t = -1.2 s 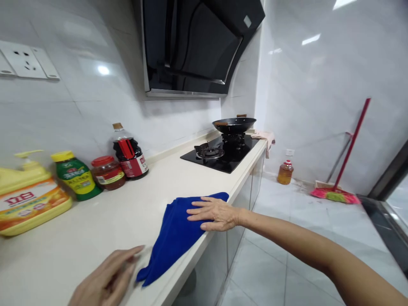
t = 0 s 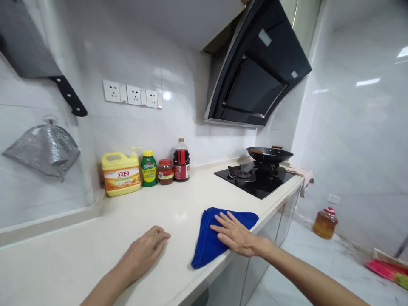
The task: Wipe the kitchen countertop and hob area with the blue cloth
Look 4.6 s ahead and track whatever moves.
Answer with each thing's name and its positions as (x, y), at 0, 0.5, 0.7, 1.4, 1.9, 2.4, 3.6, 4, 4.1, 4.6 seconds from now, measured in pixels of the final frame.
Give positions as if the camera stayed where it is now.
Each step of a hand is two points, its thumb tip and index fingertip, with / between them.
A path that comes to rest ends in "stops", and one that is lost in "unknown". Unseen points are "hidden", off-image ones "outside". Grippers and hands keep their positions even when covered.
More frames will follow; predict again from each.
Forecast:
blue cloth: (218, 231) (213, 227) (203, 217) (192, 189) (189, 207) (195, 225) (187, 213) (193, 223) stops
left hand: (163, 237)/(169, 237) (128, 264)/(133, 243) (131, 268)/(135, 242) (129, 273)/(134, 244) (127, 266)/(132, 241) (129, 260)/(133, 241) (127, 264)/(133, 240) (127, 258)/(133, 239) (127, 257)/(133, 238) (131, 262)/(135, 240)
right hand: (218, 237)/(209, 225) (212, 233)/(208, 217) (202, 222)/(198, 210) (188, 192)/(188, 187) (189, 211)/(183, 203) (187, 220)/(191, 212) (176, 219)/(175, 207) unknown

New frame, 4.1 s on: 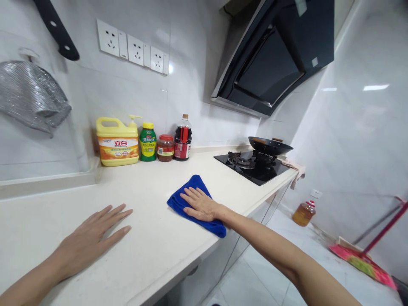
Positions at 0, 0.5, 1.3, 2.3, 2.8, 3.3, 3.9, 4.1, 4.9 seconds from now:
blue cloth: (196, 204) (196, 204) (183, 186) (168, 208) (156, 192) (158, 197) (166, 237) (166, 242) (168, 233)
left hand: (126, 227)/(131, 210) (130, 231)/(133, 212) (132, 230)/(135, 213) (127, 222)/(132, 210) (127, 221)/(132, 210) (125, 219)/(129, 209) (122, 218)/(127, 208) (125, 219)/(127, 208) (120, 220)/(123, 209)
right hand: (183, 210)/(181, 194) (181, 208)/(180, 193) (170, 188)/(171, 178) (164, 206)/(156, 200) (156, 190)/(150, 183) (158, 201)/(150, 190) (172, 246)/(152, 228) (174, 251)/(154, 231) (175, 238)/(154, 225)

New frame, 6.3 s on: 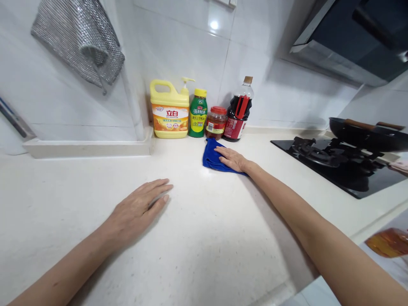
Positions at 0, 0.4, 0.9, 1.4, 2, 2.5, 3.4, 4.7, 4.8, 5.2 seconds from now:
blue cloth: (221, 158) (219, 163) (225, 189) (232, 187) (245, 206) (231, 171) (228, 157) (237, 212) (237, 211) (233, 206)
right hand: (218, 159)/(213, 149) (219, 167)/(214, 156) (230, 195)/(219, 180) (208, 181)/(219, 170) (219, 204)/(223, 182) (212, 168)/(217, 157) (212, 153)/(216, 146) (232, 209)/(220, 197) (231, 204)/(219, 194) (220, 201)/(217, 184)

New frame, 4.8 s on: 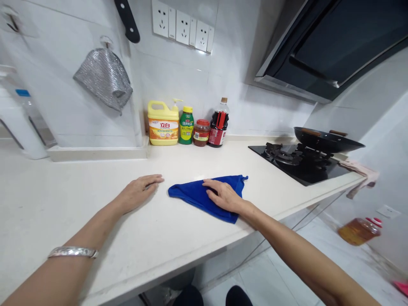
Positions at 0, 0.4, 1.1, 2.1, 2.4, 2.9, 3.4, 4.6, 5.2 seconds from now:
blue cloth: (213, 196) (212, 194) (213, 223) (194, 185) (193, 184) (195, 191) (195, 193) (199, 164) (202, 162)
right hand: (208, 190)/(201, 185) (201, 189)/(200, 179) (212, 222)/(195, 206) (189, 184)/(178, 177) (192, 177)/(186, 170) (191, 187)/(188, 177) (190, 189)/(187, 177) (193, 161)/(193, 156) (196, 157)/(197, 153)

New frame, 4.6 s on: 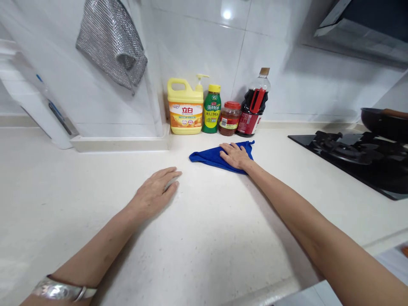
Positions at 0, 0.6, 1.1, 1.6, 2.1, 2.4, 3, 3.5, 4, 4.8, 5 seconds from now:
blue cloth: (227, 156) (230, 153) (231, 164) (244, 208) (248, 218) (247, 210) (251, 182) (250, 208) (243, 202) (232, 187) (235, 187)
right hand: (220, 152)/(219, 146) (223, 148)/(223, 142) (226, 160)/(225, 151) (236, 203)/(230, 182) (242, 221)/(221, 202) (237, 208)/(221, 190) (237, 174)/(234, 164) (242, 211)/(224, 199) (249, 193)/(255, 175) (237, 176)/(236, 164) (230, 177)/(236, 165)

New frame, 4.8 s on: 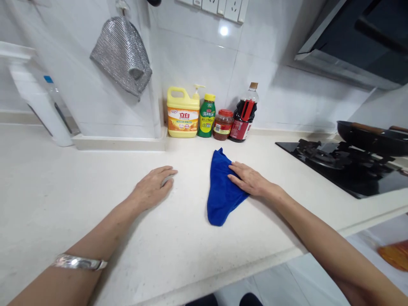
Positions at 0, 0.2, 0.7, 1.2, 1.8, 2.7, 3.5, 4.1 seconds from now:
blue cloth: (224, 186) (226, 186) (219, 164) (221, 167) (238, 197) (213, 197) (215, 193) (208, 192)
left hand: (172, 180)/(176, 173) (173, 179)/(176, 173) (172, 180)/(177, 173) (173, 180)/(176, 173) (173, 180)/(176, 173) (176, 176)/(176, 171) (185, 188)/(187, 178) (227, 183)/(218, 169)
right hand: (228, 176)/(228, 166) (222, 177)/(228, 166) (215, 158)/(220, 151) (219, 164)/(220, 154) (234, 188)/(231, 172) (207, 190)/(206, 171) (240, 167)/(236, 163) (252, 166)/(246, 165)

